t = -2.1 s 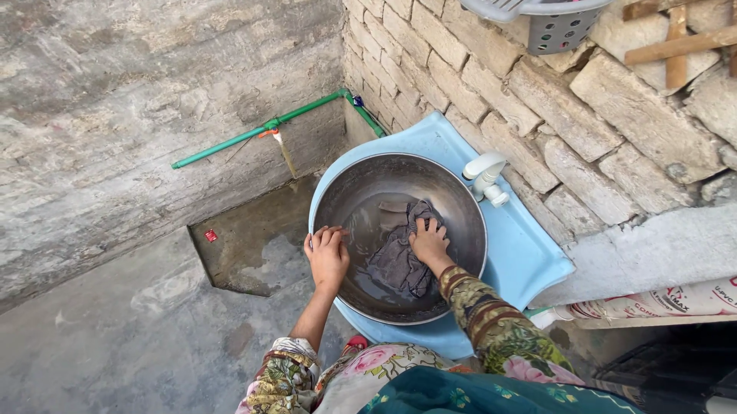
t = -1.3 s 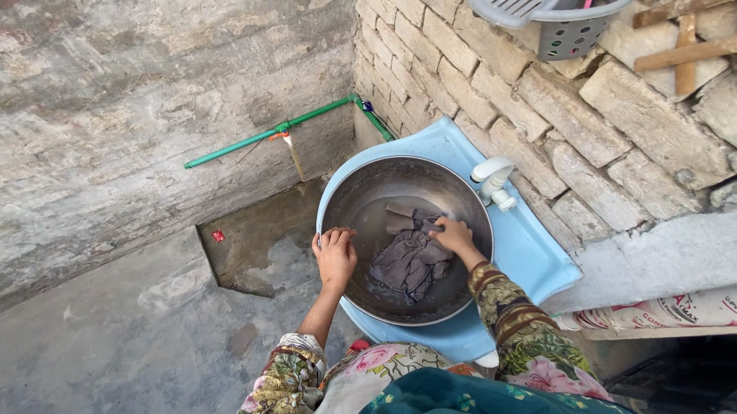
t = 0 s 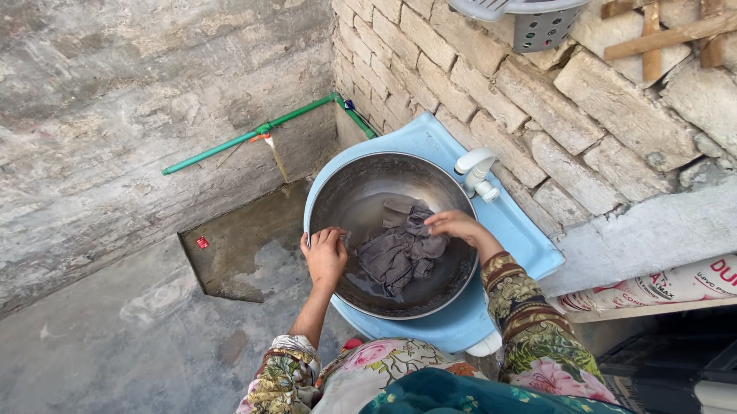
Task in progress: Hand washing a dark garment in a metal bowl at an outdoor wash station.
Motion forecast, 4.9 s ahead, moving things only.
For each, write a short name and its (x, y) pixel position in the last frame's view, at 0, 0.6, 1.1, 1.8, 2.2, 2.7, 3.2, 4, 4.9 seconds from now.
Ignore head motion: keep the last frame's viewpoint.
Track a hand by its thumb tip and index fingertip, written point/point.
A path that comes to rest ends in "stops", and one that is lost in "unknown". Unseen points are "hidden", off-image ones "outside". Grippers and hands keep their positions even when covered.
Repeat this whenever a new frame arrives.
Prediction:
dark grey garment: (402, 247) (400, 246) (427, 209) (437, 205) (415, 240) (415, 238) (414, 239) (405, 237) (463, 185)
right hand: (432, 238)/(427, 225) (422, 235)/(437, 238) (449, 151)/(475, 157) (460, 153)/(484, 156) (408, 229)/(410, 208) (403, 219)/(417, 201) (411, 208)/(421, 197) (418, 245)/(424, 207) (494, 107)/(489, 113)

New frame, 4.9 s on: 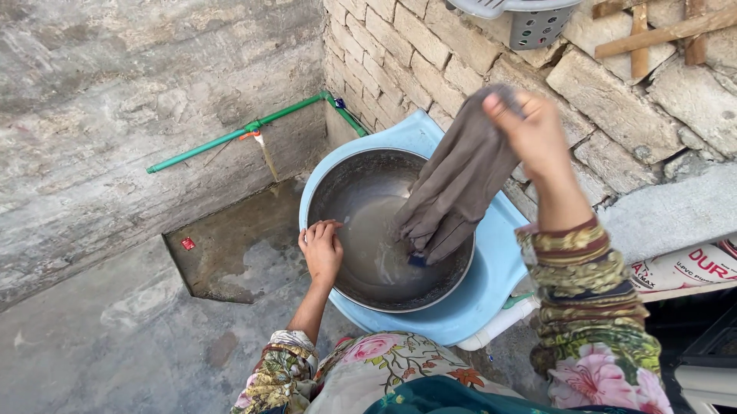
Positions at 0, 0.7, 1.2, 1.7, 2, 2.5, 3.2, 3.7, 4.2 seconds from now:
dark grey garment: (458, 178) (433, 206) (401, 220) (402, 220) (407, 230) (405, 233) (435, 202) (494, 124) (424, 225)
right hand: (488, 102)/(483, 108) (436, 156)/(445, 151) (390, 233)/(401, 208) (392, 225)/(401, 205) (411, 214)/(413, 205) (408, 235)/(403, 206) (459, 152)/(453, 146) (533, 44)/(533, 15) (437, 202)/(436, 190)

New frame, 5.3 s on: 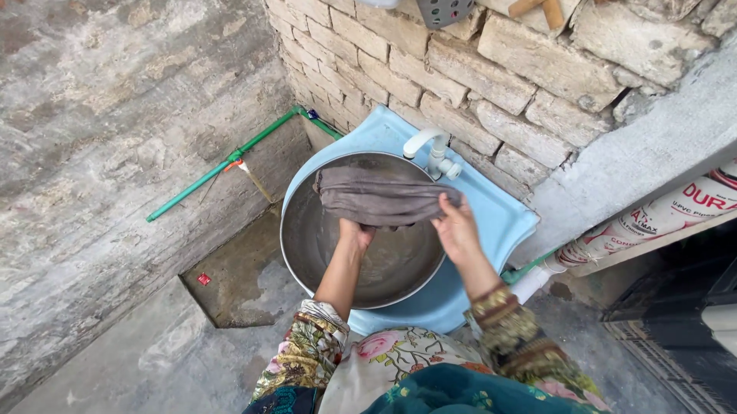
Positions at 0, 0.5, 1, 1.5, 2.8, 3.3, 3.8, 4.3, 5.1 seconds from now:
dark grey garment: (382, 198) (388, 213) (385, 219) (384, 226) (374, 205) (383, 213) (404, 208) (412, 225) (381, 239)
left hand: (349, 195)/(364, 189) (370, 213)/(347, 205) (371, 218)/(355, 203) (353, 226)/(363, 218) (349, 201)/(337, 185) (367, 203)/(370, 191) (396, 213)/(398, 201) (406, 235)/(414, 222) (347, 198)/(360, 202)
right hand: (443, 197)/(445, 191) (435, 195)/(404, 189) (420, 209)/(388, 208) (411, 201)/(404, 200) (405, 185)/(381, 195) (385, 190)/(369, 199) (380, 186)/(375, 199) (379, 204)/(380, 209) (408, 219)/(395, 221)

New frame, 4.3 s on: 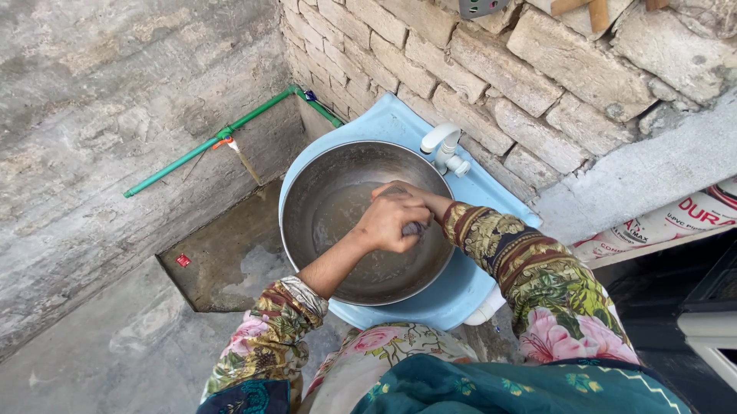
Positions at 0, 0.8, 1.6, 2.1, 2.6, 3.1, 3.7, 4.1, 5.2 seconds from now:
dark grey garment: (411, 224) (376, 234) (480, 200) (487, 200) stops
large metal bowl: (368, 223) (368, 223) (368, 223) (361, 206) (360, 206) (357, 206) (354, 193) (354, 188) (357, 178)
left hand: (410, 237)/(420, 224) (344, 190)/(356, 195) (301, 205)/(289, 193) (276, 212)/(266, 210) (275, 211)/(266, 204) (271, 210)/(264, 203) (266, 197)/(256, 187) (267, 198)/(257, 187) (275, 191)/(263, 178)
right hand: (380, 200)/(379, 205) (407, 217)/(394, 218) (486, 216)/(506, 206) (458, 199)/(462, 186) (437, 190)/(437, 182) (437, 192)/(432, 184) (435, 191)/(433, 181) (434, 193)/(432, 182) (433, 195)/(428, 176)

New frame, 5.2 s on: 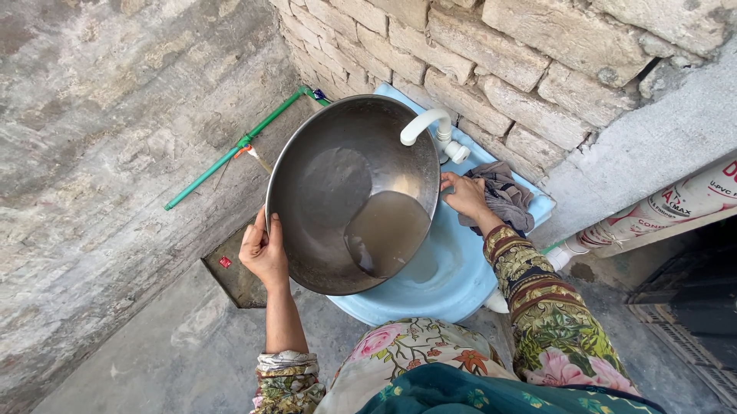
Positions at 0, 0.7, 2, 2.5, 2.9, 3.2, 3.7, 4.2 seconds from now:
large metal bowl: (352, 195) (361, 193) (369, 204) (350, 202) (351, 214) (360, 218) stops
left hand: (275, 217)/(261, 206) (291, 220)/(280, 201) (314, 219)/(303, 199) (293, 218)/(269, 203) (274, 237)/(260, 229) (287, 243)/(275, 237) (291, 245)/(280, 239) (291, 246)/(281, 240)
right hand: (445, 198)/(439, 177) (447, 200)/(439, 178) (429, 206)/(427, 188) (404, 265)/(405, 257) (426, 252)/(431, 240) (433, 250)/(439, 240) stops

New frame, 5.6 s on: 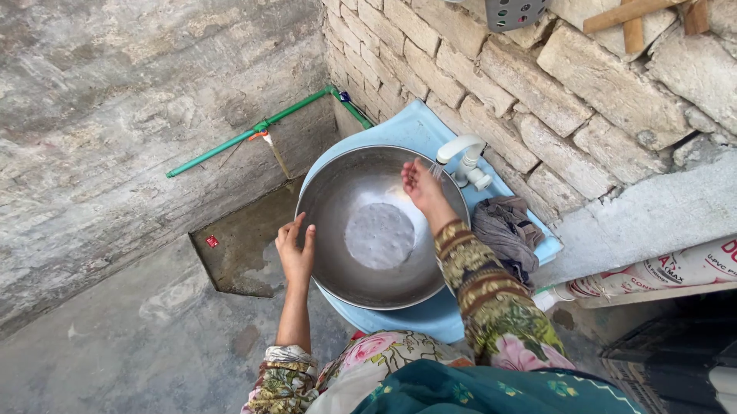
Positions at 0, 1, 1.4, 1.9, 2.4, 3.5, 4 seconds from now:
left hand: (312, 228)/(302, 216) (340, 208)/(338, 199) (358, 216)/(364, 213) (340, 210)/(341, 229) (348, 226)/(346, 223) (323, 210)/(315, 195) (304, 218)/(294, 205)
right hand: (418, 161)/(412, 165) (428, 171)/(424, 173) (401, 175)/(393, 178) (389, 224)/(383, 236) (418, 169)/(417, 179) (430, 225)/(430, 222) (442, 271)/(450, 274)

